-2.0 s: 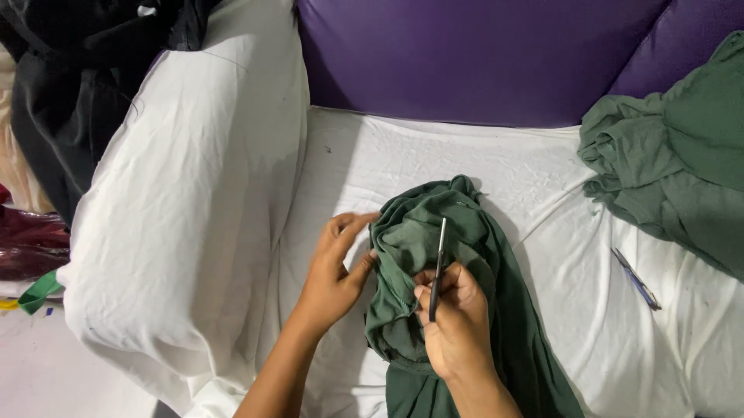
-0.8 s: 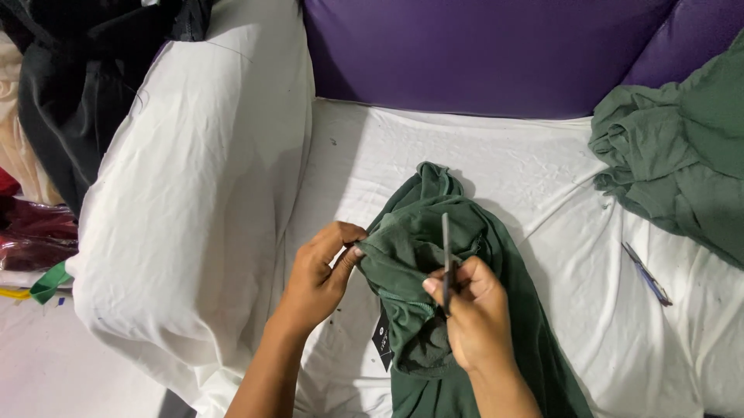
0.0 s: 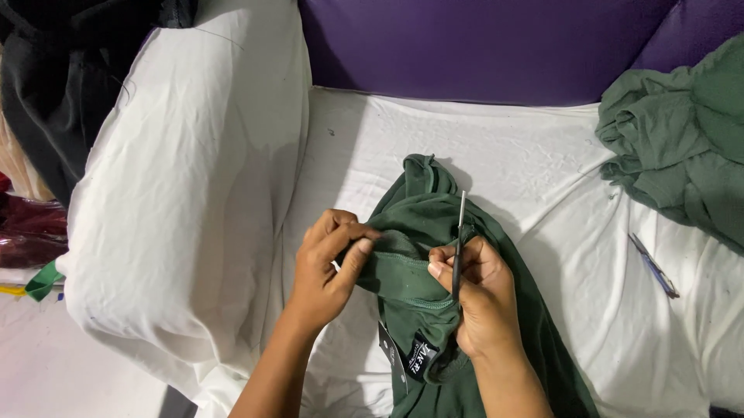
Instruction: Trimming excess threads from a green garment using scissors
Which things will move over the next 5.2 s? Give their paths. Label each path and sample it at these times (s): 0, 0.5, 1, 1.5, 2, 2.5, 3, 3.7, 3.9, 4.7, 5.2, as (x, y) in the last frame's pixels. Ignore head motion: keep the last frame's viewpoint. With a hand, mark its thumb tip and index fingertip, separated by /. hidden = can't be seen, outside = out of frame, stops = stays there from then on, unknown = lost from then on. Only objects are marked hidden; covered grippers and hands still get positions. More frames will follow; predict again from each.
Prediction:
black-handled scissors: (459, 246) (456, 246) (452, 250) (449, 250) (450, 249) (450, 250) (439, 263) (450, 258) (458, 256) (451, 260) (459, 256)
green garment with tag: (432, 290) (429, 294) (424, 299) stops
left hand: (366, 241)/(379, 239) (364, 242)/(370, 236) (357, 244)/(358, 252) (377, 254)/(382, 255) (391, 261)/(394, 266) (398, 263)/(398, 263) (387, 260)/(391, 267) (398, 273)/(398, 273) (393, 273)/(390, 271) (394, 272)/(392, 267) (374, 270)/(372, 277)
right hand: (432, 267)/(452, 265) (432, 267)/(458, 270) (426, 274)/(456, 276) (426, 274)/(457, 275) (426, 273)/(455, 275) (425, 273)/(457, 275) (421, 278)/(444, 283) (427, 272)/(449, 275) (433, 269)/(456, 274) (428, 273)/(450, 278) (434, 269)/(458, 276)

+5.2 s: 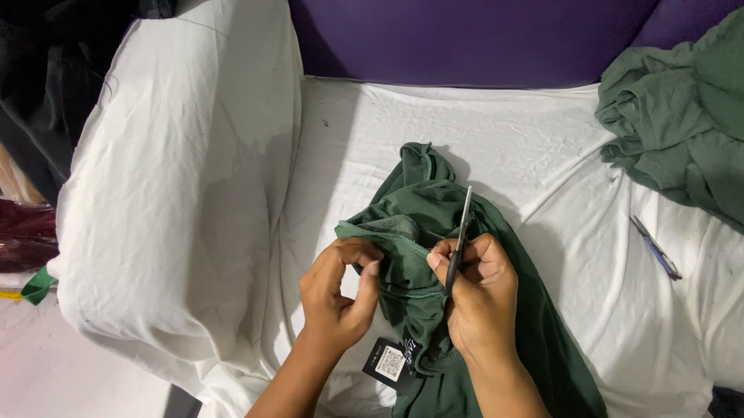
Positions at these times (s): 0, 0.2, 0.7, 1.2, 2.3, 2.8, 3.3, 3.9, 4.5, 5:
black-handled scissors: (459, 244) (450, 246) (457, 244) (446, 249) (454, 254) (446, 261) stops
left hand: (372, 261)/(370, 268) (400, 271)/(402, 261) (384, 264)/(383, 259) (402, 267)/(402, 265) (397, 260)/(398, 262) (398, 264)/(403, 264) (395, 265)/(401, 264) (388, 261)/(394, 262) (392, 262)/(396, 263) (399, 270)/(406, 266)
right hand: (434, 258)/(459, 264) (427, 261)/(451, 265) (433, 260)/(457, 264) (424, 264)/(447, 271) (431, 272)/(455, 275) stops

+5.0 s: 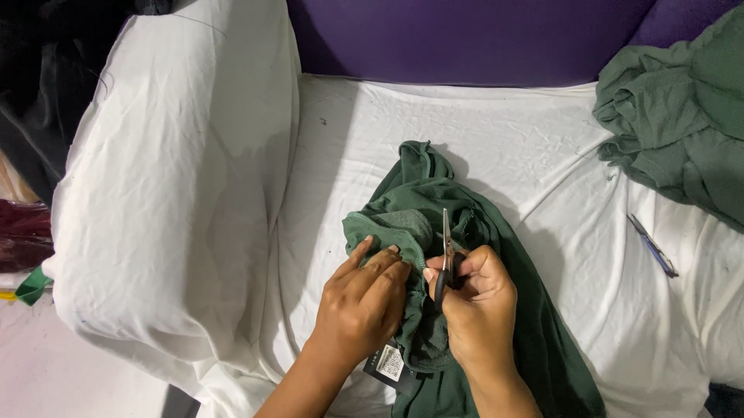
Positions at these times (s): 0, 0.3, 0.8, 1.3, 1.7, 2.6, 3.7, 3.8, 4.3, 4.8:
black-handled scissors: (446, 258) (459, 266) (472, 252) (413, 267) (464, 241) (458, 240) (453, 242) stops
green garment with tag: (420, 290) (419, 290) (429, 289) (401, 290) (417, 285) stops
left hand: (399, 272)/(406, 269) (377, 250)/(380, 238) (392, 255)/(395, 258) (385, 247)/(390, 252) (379, 242)/(381, 252) (383, 249)/(385, 222) (365, 232)/(375, 235) (376, 240)/(376, 240) (366, 243)/(373, 243) (361, 236)/(371, 242)
right hand: (428, 276)/(455, 279) (437, 282)/(468, 285) (455, 266)/(481, 269) (411, 272)/(438, 279) (435, 251)/(460, 256) (438, 255)/(456, 254) (433, 260)/(455, 262) (433, 259)/(456, 262) (429, 261)/(451, 264) (429, 261)/(447, 262)

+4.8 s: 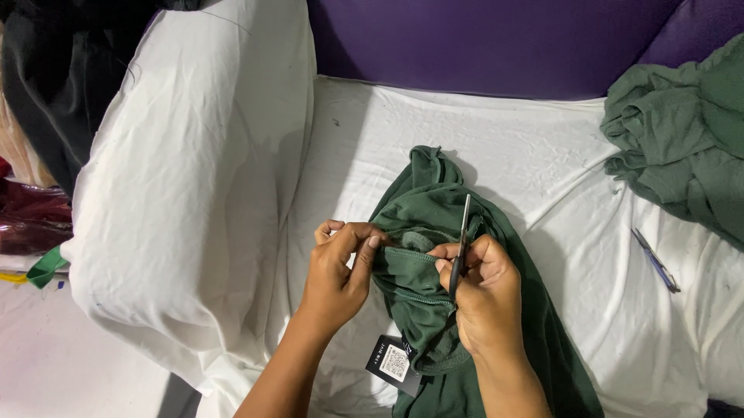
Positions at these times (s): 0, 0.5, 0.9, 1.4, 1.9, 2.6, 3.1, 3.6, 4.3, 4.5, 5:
black-handled scissors: (460, 247) (461, 248) (463, 248) (463, 248) (452, 254) (472, 253) (496, 251) (432, 246) (424, 252) (432, 242) (423, 251)
left hand: (375, 237)/(384, 244) (381, 244)/(395, 250) (376, 244)/(383, 245) (401, 258)/(394, 259) (406, 261)/(408, 260) (352, 236)/(352, 246) (395, 243)/(395, 231) (404, 251)/(412, 247) (394, 244)/(406, 253) stops
right hand: (440, 265)/(458, 267) (439, 266)/(458, 268) (441, 266)/(463, 268) (441, 264)/(459, 264) (435, 268)/(462, 274) (447, 267)/(472, 271) (464, 256)/(478, 264) (424, 258)/(447, 256) (419, 256)/(444, 263) (418, 250)/(445, 257) (420, 260)/(441, 261)

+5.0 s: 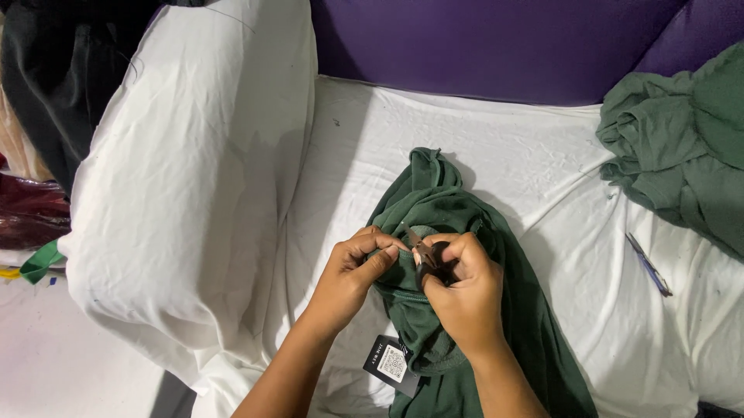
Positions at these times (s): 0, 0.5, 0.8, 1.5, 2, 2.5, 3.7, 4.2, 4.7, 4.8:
black-handled scissors: (425, 255) (436, 258) (450, 240) (452, 243) (460, 245) (453, 250) (435, 242) (457, 239) stops
left hand: (395, 249)/(410, 252) (397, 249)/(413, 250) (384, 240)/(378, 235) (406, 254)/(408, 254) (376, 238)/(378, 236) (344, 222)/(365, 251) (407, 256)/(403, 257) (401, 250)/(410, 245) (389, 246)/(397, 255) (411, 261)/(404, 253)
right hand: (422, 264)/(443, 265) (416, 264)/(445, 266) (428, 256)/(457, 261) (426, 259)/(445, 259) (435, 257)/(454, 259) (431, 260)/(454, 266) (420, 258)/(443, 267) (426, 255)/(442, 255) stops

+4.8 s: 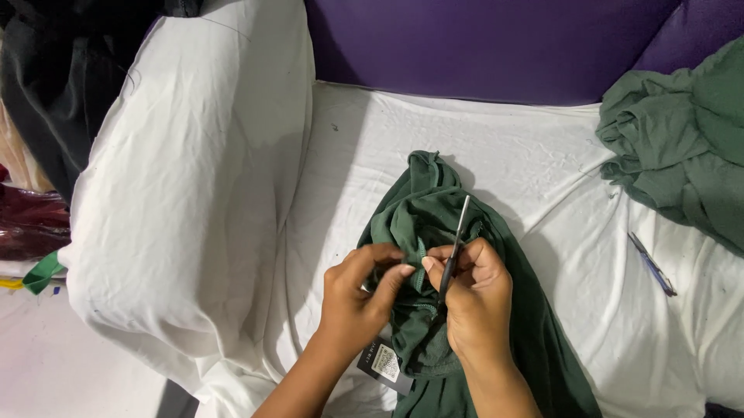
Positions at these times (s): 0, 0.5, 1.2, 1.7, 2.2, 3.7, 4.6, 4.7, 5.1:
black-handled scissors: (455, 248) (454, 249) (451, 251) (454, 250) (447, 255) (434, 264) (433, 255) (445, 252) (419, 241)
left hand: (409, 266)/(401, 258) (406, 268)/(405, 258) (405, 269)/(404, 261) (386, 263)/(387, 258) (403, 267)/(403, 264) (394, 262)/(395, 261) (383, 247)/(389, 234) (382, 244)/(386, 231) (362, 234)/(364, 224)
right hand: (428, 260)/(443, 263) (426, 259)/(441, 261) (425, 260)/(439, 263) (427, 259)/(442, 262) (423, 263)/(445, 275) (414, 270)/(438, 280) (417, 265)/(440, 273) (426, 259)/(447, 267) (404, 250)/(432, 256)

